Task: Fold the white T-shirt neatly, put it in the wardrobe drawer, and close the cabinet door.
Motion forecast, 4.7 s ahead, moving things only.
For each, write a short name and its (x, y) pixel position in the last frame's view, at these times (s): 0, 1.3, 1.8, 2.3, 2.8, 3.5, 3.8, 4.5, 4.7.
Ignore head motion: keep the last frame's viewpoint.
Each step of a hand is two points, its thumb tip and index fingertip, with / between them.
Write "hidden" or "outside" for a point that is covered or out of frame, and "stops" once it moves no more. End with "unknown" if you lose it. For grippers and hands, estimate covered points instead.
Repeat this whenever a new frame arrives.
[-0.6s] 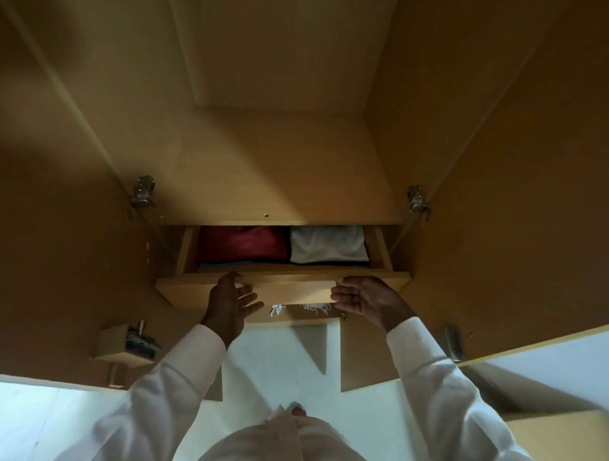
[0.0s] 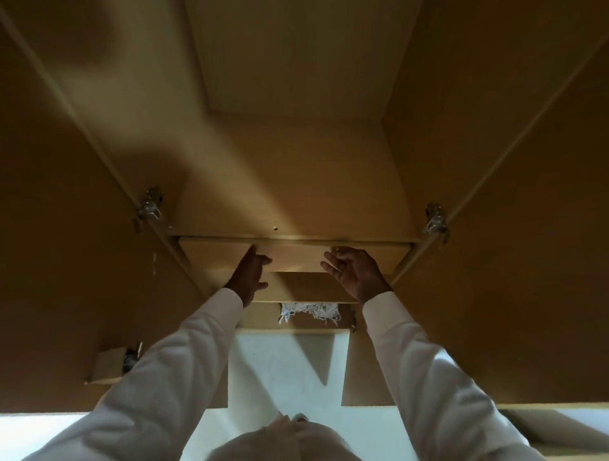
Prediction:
wooden drawer: (295, 257) (144, 352) (144, 352) (144, 352) (144, 352) (144, 352) (144, 352) hidden hidden
wooden wardrobe door with keyhole and sticker: (523, 261) (606, 266) (444, 209) (432, 147) (402, 169) (409, 180) (409, 180) (409, 180) (431, 149)
plain wooden wardrobe door with handle: (71, 266) (71, 266) (71, 266) (71, 266) (71, 266) (100, 225) (120, 211) (193, 151) (199, 142)
left hand: (265, 256)/(255, 248) (453, 398)/(456, 362) (365, 322)/(358, 306) (307, 219)/(302, 202) (268, 290)/(278, 278) outside outside/(7, 362) (243, 247)/(256, 266) (261, 227)/(270, 248)
right hand: (332, 260)/(334, 254) (471, 413)/(469, 397) (389, 324)/(380, 307) (326, 232)/(321, 229) (319, 249)/(315, 236) outside/(57, 441) outside/(58, 400) (316, 215)/(337, 195) (318, 196)/(321, 182)

